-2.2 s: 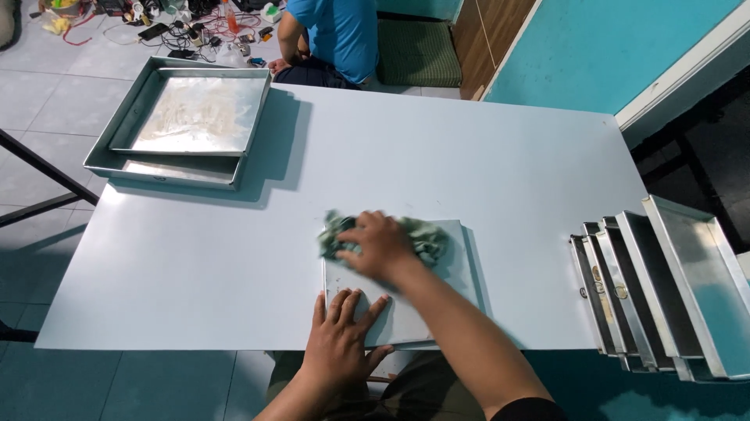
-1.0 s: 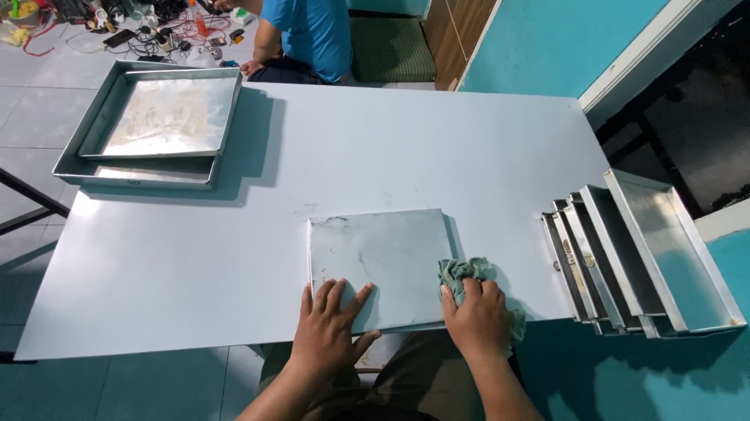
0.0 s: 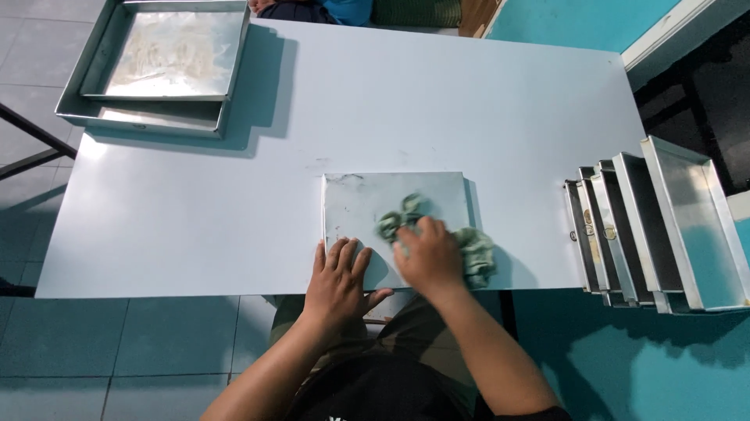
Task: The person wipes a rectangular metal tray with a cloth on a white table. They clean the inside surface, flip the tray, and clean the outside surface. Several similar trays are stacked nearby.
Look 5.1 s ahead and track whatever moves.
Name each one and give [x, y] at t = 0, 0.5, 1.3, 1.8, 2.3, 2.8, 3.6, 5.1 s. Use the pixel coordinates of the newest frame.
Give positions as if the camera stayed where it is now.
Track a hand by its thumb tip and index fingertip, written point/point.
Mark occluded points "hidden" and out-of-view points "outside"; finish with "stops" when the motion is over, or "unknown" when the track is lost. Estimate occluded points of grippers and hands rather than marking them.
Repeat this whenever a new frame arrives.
green cloth: [435, 237] [471, 235] [461, 235] [366, 256] [464, 244] [378, 256] [392, 248] [430, 243]
left hand: [390, 293]/[371, 249] [391, 295]/[365, 255] [350, 195]/[344, 181] [346, 191]/[344, 181] stops
right hand: [400, 246]/[403, 235] [452, 236]/[457, 227] [435, 240]/[440, 231] [323, 291]/[330, 280] [446, 263]/[445, 246] [350, 290]/[343, 275] [352, 265]/[356, 252] [391, 247]/[398, 237]

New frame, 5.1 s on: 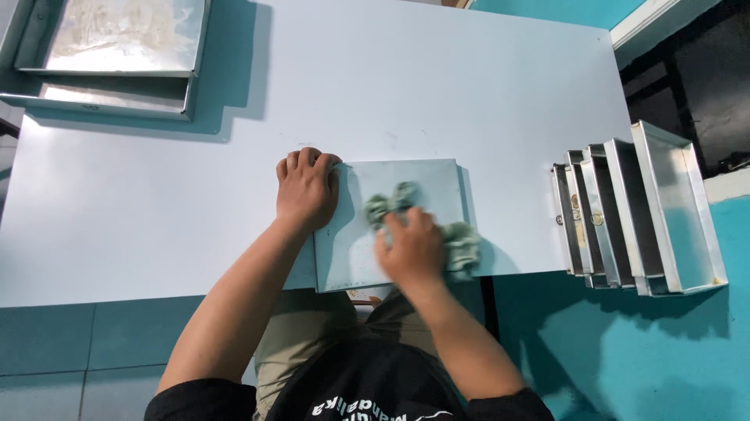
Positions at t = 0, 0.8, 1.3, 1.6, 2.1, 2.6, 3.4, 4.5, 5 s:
green cloth: [423, 230] [470, 221] [474, 224] [474, 273] [460, 193] [481, 295] [473, 176] [336, 193] [382, 166]
left hand: [330, 177]/[336, 169] [337, 173]/[336, 160] [411, 283]/[426, 243] [417, 285]/[423, 243] [417, 290]/[423, 246] [418, 283]/[423, 243] [399, 269]/[422, 247] [401, 286]/[413, 261] [404, 269]/[423, 248]
right hand: [382, 235]/[390, 225] [444, 222]/[458, 203] [456, 227]/[467, 210] [476, 253]/[483, 248] [453, 154]/[458, 161] [472, 275]/[481, 265] [446, 162]/[458, 153] [296, 249]/[293, 229] [350, 187]/[346, 162]

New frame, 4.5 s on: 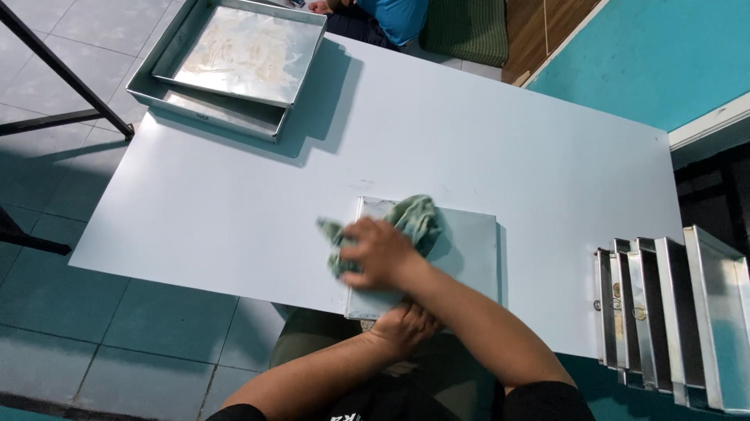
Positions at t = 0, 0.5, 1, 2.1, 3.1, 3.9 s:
green cloth: [388, 233] [436, 217] [442, 251] [413, 311] [424, 308] [446, 267]
flat rectangular metal tray: [424, 263] [425, 265] [425, 266] [434, 271] stops
left hand: [428, 336]/[444, 313] [438, 319]/[460, 303] [438, 319]/[457, 308] [381, 264]/[397, 236] stops
right hand: [341, 277]/[341, 257] [403, 231]/[403, 207] [419, 274]/[407, 250] [370, 331]/[369, 322] [378, 336]/[375, 314] [405, 281]/[411, 270]

